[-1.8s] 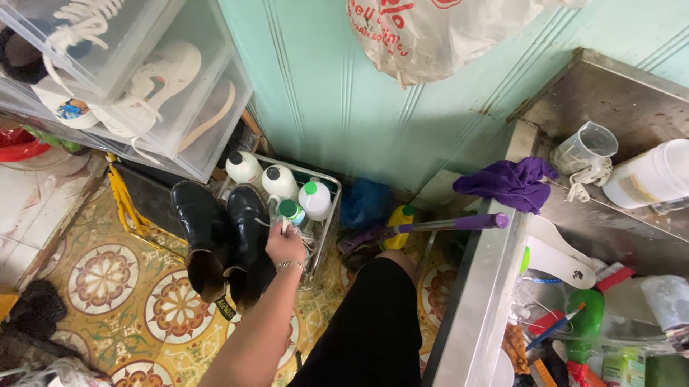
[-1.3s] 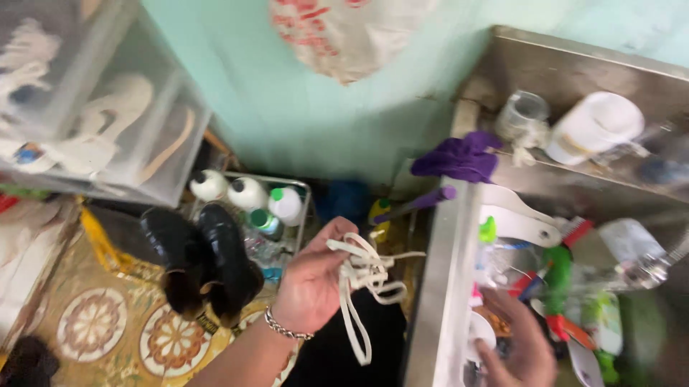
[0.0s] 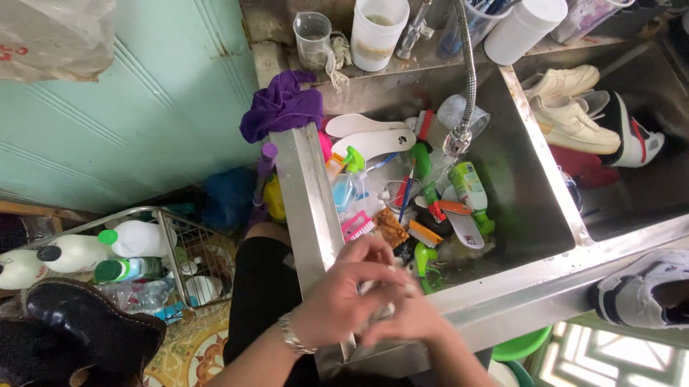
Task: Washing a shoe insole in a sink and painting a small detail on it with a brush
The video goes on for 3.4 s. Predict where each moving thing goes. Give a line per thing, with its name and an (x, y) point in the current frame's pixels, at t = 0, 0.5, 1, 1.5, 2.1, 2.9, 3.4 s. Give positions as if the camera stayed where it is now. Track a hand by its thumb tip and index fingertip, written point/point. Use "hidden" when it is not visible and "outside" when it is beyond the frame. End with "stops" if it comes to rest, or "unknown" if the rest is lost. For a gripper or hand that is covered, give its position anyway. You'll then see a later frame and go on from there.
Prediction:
off-white shoelace bunch: (377, 301) (399, 274) (417, 250) (434, 230) (465, 217) hidden hidden
left hand: (400, 289)/(404, 288) (348, 249)/(354, 245) (350, 248)/(354, 247) (401, 198)/(433, 199) (467, 191)/(483, 197) (445, 205)/(478, 208) (454, 216)/(475, 217)
right hand: (380, 321)/(370, 249) (377, 273)/(386, 261) (358, 274)/(368, 275) (416, 225)/(411, 214) (454, 229)/(472, 185) (448, 216)/(472, 188) (463, 216)/(477, 184)

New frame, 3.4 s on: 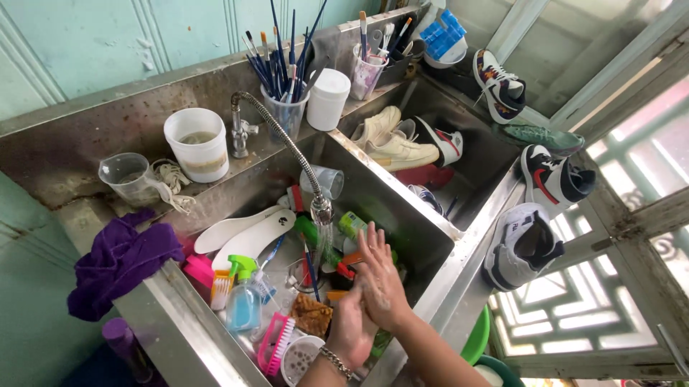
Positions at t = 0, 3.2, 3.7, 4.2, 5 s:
left hand: (354, 272)/(373, 260) (319, 267)/(358, 253) (320, 261)/(343, 235) (337, 281)/(333, 250) (337, 274)/(360, 254)
right hand: (358, 272)/(356, 236) (331, 300)/(328, 250) (333, 288)/(327, 246) (330, 281)/(332, 239) (337, 283)/(335, 241)

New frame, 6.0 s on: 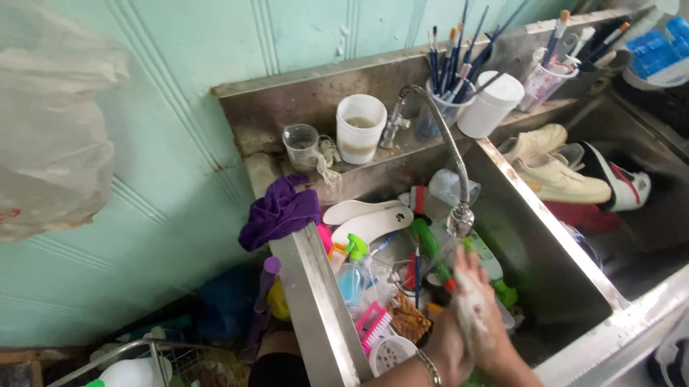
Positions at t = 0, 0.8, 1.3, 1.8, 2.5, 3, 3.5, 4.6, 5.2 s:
off-white shoelace bunch: (472, 312) (403, 267) (372, 236) (385, 238) (366, 183) hidden hidden hidden hidden
white plastic mug: (360, 128) (360, 128) (360, 128) (360, 128) (360, 128) (382, 144) (417, 281) (421, 277) (422, 275)
long blue paintbrush: (417, 274) (417, 274) (417, 274) (414, 271) (466, 261) (569, 245) (531, 297) (486, 266) (473, 280)
left hand: (461, 320)/(472, 292) (401, 236)/(405, 246) (365, 210)/(366, 212) (356, 198)/(374, 221) (381, 175)/(359, 152) (364, 167)/(362, 164) (392, 322)/(392, 309) (391, 314)/(396, 307) (394, 314)/(399, 312)
right hand: (456, 299)/(455, 255) (445, 259)/(441, 252) (443, 219)/(429, 224) (408, 293)/(421, 297) (462, 263)/(456, 263) (551, 236)/(552, 234) (507, 290)/(510, 287) (480, 253)/(483, 258) (439, 280)/(440, 281)

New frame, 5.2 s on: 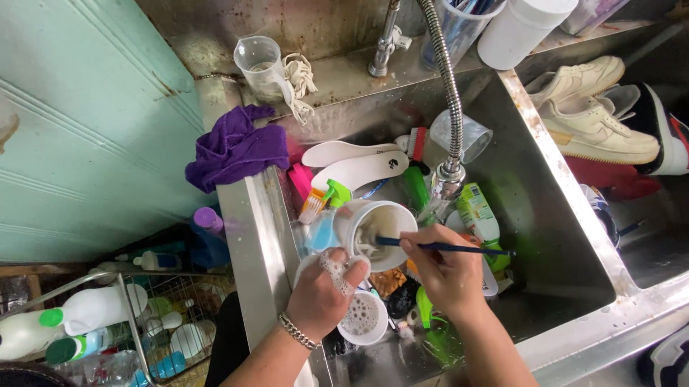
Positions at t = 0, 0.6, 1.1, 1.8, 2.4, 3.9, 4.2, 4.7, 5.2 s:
white plastic mug: (379, 234) (383, 237) (391, 237) (387, 231) (388, 237) (383, 224) (382, 225) (379, 220) (368, 220)
long blue paintbrush: (441, 246) (466, 224) (475, 224) (461, 231) (447, 254) (415, 249) (436, 233) (463, 232) (559, 229)
white shoelace bunch: (368, 245) (378, 249) (389, 251) (387, 241) (386, 251) (376, 234) (374, 232) (379, 220) (448, 204)
left hand: (356, 268)/(361, 267) (361, 266)/(360, 260) (367, 265)/(369, 263) (370, 259)/(369, 253) (372, 266)/(368, 263) (366, 253)/(366, 253) (367, 253)/(367, 251) (360, 252)/(361, 249) (355, 250)/(356, 244)
right hand: (406, 240)/(406, 241) (453, 216)/(458, 225) (463, 212)/(466, 219) (456, 216)/(456, 219) (422, 244)/(422, 242) (397, 239)/(396, 245) (412, 227)/(419, 231) (464, 219)/(465, 222) (567, 215)/(570, 224)

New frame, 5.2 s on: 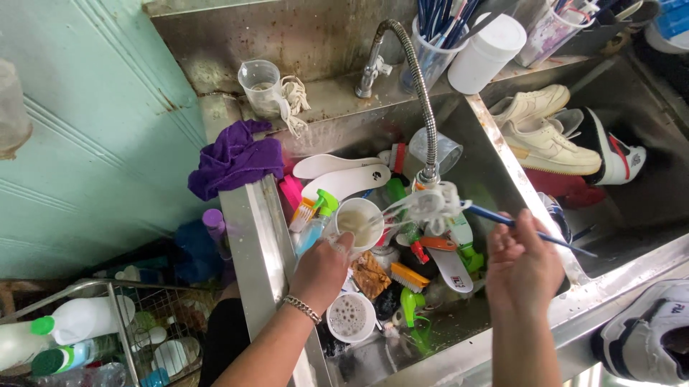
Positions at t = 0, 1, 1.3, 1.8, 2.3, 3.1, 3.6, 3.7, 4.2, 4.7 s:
off-white shoelace bunch: hidden hidden hidden hidden hidden hidden (314, 13) (314, 30) hidden hidden
white plastic mug: (357, 225) (371, 230) (365, 225) (354, 221) (354, 215) (340, 62) (345, 67) (337, 74) stops
long blue paintbrush: (519, 226) (384, 271) (398, 296) (453, 273) (439, 251) (428, 244) (444, 247) (452, 243) (489, 211) (489, 211)
white shoelace bunch: (428, 206) (373, 234) (374, 220) (435, 215) (402, 238) (404, 230) (402, 232) (402, 232) (402, 232) (389, 241)
left hand: (345, 254)/(346, 248) (350, 256)/(353, 254) (359, 256)/(350, 251) (355, 251)/(344, 248) (350, 248)/(344, 241) (349, 78)/(336, 76) (370, 25)/(345, 14) (376, 48)/(351, 28) (383, 197)/(389, 196) (377, 181)/(384, 181)
right hand: (525, 214)/(528, 222) (381, 269)/(371, 270) (389, 289)/(396, 293) (443, 267)/(441, 267) (418, 253)/(432, 240) (414, 256)/(411, 253) (442, 238)/(445, 236) (462, 232)/(473, 228) (445, 209)/(451, 197) (385, 254)/(387, 253)

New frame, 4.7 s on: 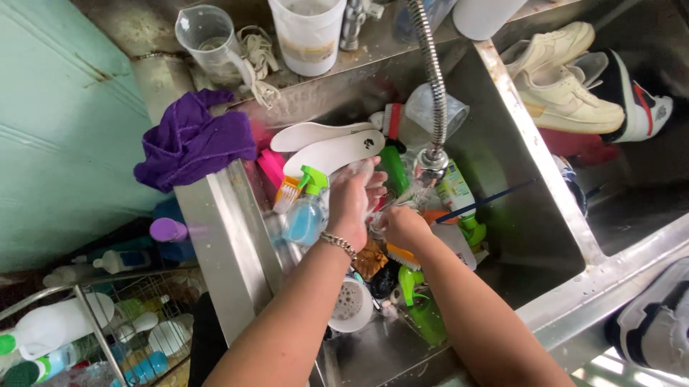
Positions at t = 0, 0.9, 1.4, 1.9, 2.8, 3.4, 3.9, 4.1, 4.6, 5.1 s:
white shoelace bunch: (385, 218) (431, 205) (449, 201) (433, 194) (469, 170) (492, 181) (425, 193) (418, 195) (417, 209) (421, 197)
left hand: (371, 163)/(379, 161) (412, 202)/(430, 196) (398, 192)/(411, 195) (398, 199)/(411, 182) (417, 187)/(418, 191) (385, 157)/(382, 156) (414, 172)/(424, 168) (419, 192)/(419, 179) (411, 177)/(415, 191) (409, 174)/(423, 162)
right hand: (381, 231)/(383, 230) (450, 202)/(442, 191) (484, 200)/(478, 190) (459, 193)/(456, 183) (485, 160)/(474, 159) (505, 172)/(495, 171) (480, 170)/(479, 161) (469, 170)/(465, 134) (468, 166)/(453, 146) (454, 171)/(454, 161)

